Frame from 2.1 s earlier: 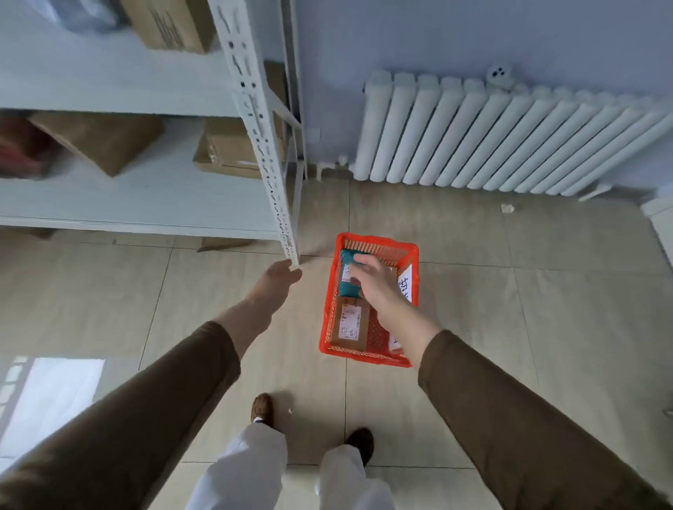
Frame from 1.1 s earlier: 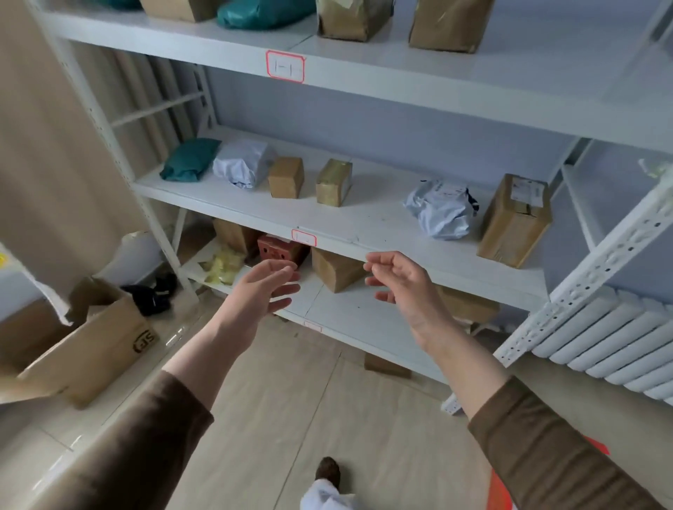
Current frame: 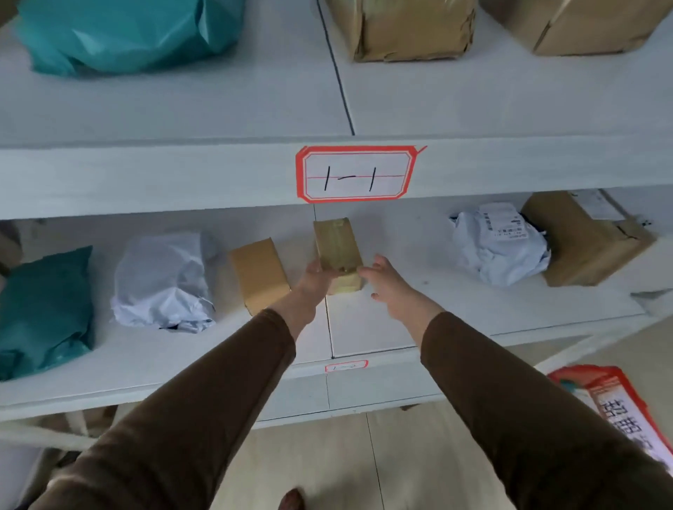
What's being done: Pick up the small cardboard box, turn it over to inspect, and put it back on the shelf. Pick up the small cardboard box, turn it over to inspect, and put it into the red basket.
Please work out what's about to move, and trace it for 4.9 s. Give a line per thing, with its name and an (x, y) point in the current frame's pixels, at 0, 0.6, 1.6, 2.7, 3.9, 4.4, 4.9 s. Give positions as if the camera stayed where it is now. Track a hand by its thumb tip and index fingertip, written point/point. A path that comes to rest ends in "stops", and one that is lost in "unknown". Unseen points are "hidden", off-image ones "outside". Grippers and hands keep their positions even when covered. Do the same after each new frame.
small yellowish taped cardboard box: (339, 254) (368, 296) (414, 366) (410, 351) (359, 254) (354, 247) (363, 253)
left hand: (341, 274)/(326, 263) (353, 300)/(348, 292) (430, 454)/(398, 386) (424, 422)/(401, 368) (353, 267)/(345, 262) (317, 266)/(304, 247) (258, 293)/(260, 284)
right hand: (357, 267)/(374, 255) (392, 287)/(389, 290) (450, 443)/(486, 367) (446, 408)/(438, 382) (382, 269)/(374, 270) (348, 263)/(351, 249) (280, 284)/(284, 279)

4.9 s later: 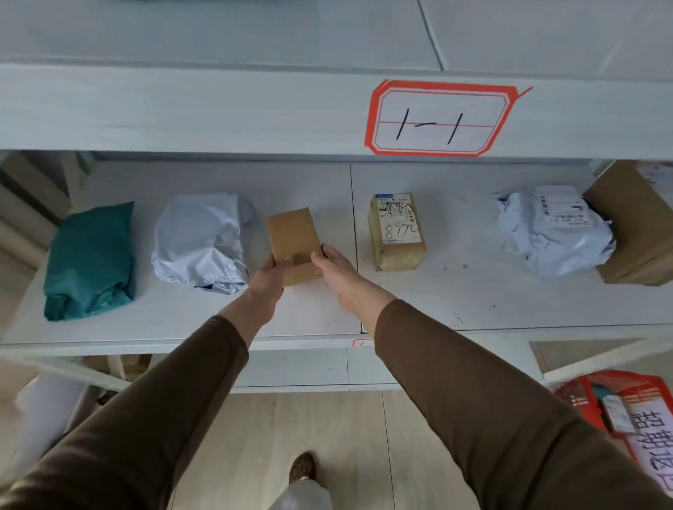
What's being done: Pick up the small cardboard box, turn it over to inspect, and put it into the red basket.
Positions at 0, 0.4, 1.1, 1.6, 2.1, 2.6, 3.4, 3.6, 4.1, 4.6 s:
small brown cardboard box: (294, 246) (331, 263) (411, 330) (426, 342) (434, 350) (466, 351) (631, 391) outside outside outside
left hand: (292, 261)/(294, 252) (319, 269)/(314, 270) (368, 355)/(388, 360) (446, 416)/(412, 369) (440, 381)/(437, 341) (426, 370)/(441, 343) (651, 415)/(598, 351) outside outside outside
right hand: (315, 253)/(318, 249) (362, 256)/(364, 261) (465, 368)/(465, 339) (452, 444)/(523, 365) (457, 466)/(521, 357) (515, 393)/(481, 348) outside/(662, 396) outside outside outside

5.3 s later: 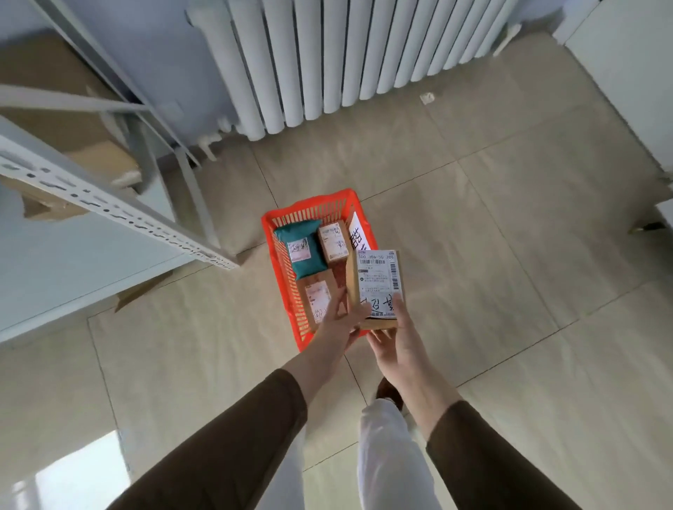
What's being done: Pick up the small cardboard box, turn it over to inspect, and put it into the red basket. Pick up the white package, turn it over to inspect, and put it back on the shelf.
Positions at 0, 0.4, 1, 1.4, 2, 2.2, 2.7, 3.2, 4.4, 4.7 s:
small brown cardboard box: (375, 288) (360, 280) (352, 280) (350, 279) (348, 287) (348, 287) (348, 287) hidden hidden hidden
left hand: (374, 308)/(354, 288) (360, 292)/(352, 300) (350, 291)/(360, 295) (348, 289)/(358, 296) (316, 265)/(328, 268) (248, 248)/(260, 245) unknown
right hand: (388, 295)/(380, 297) (372, 284)/(365, 288) (358, 284)/(355, 289) (355, 284)/(351, 288) (338, 258)/(333, 260) (271, 229)/(269, 226) unknown

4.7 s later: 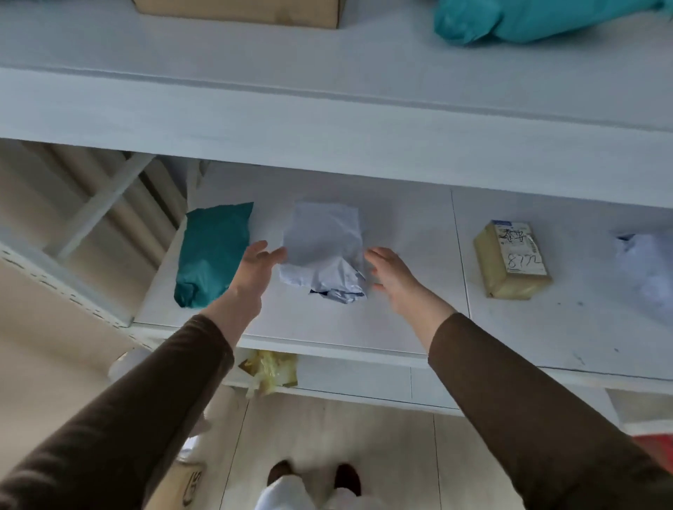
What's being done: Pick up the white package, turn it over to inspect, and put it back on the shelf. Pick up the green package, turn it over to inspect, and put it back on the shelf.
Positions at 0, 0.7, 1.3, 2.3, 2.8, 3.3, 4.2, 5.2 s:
white plastic mailer package: (323, 250) (334, 272) (442, 380) (391, 338) (386, 386) (389, 339) (341, 246) (338, 237)
green plastic mailer package: (212, 253) (212, 253) (212, 253) (212, 253) (212, 253) (212, 253) (212, 253) (221, 275)
left hand: (286, 253)/(271, 246) (295, 251)/(303, 261) (361, 332)/(390, 346) (358, 361)/(346, 310) (336, 386)/(330, 338) (329, 355)/(353, 344) (325, 264)/(317, 254) (206, 269)/(202, 276)
right hand: (360, 253)/(368, 265) (357, 259)/(362, 278) (500, 369)/(472, 392) (465, 457)/(452, 365) (472, 385)/(419, 368) (421, 374)/(426, 351) (369, 271)/(369, 261) (229, 266)/(243, 271)

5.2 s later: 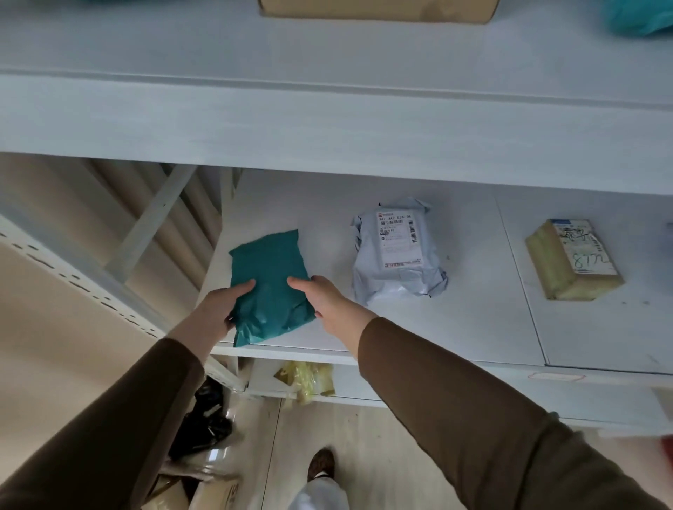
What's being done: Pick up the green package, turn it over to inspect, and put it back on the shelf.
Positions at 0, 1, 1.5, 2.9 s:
green plastic mailer package: (270, 287) (485, 368) (517, 427) (269, 257)
left hand: (257, 281)/(250, 289) (489, 410)/(451, 352) (459, 406)/(488, 398) (251, 294)/(243, 268)
right hand: (287, 278)/(296, 282) (540, 389)/(532, 363) (600, 450)/(541, 406) (302, 305)/(302, 280)

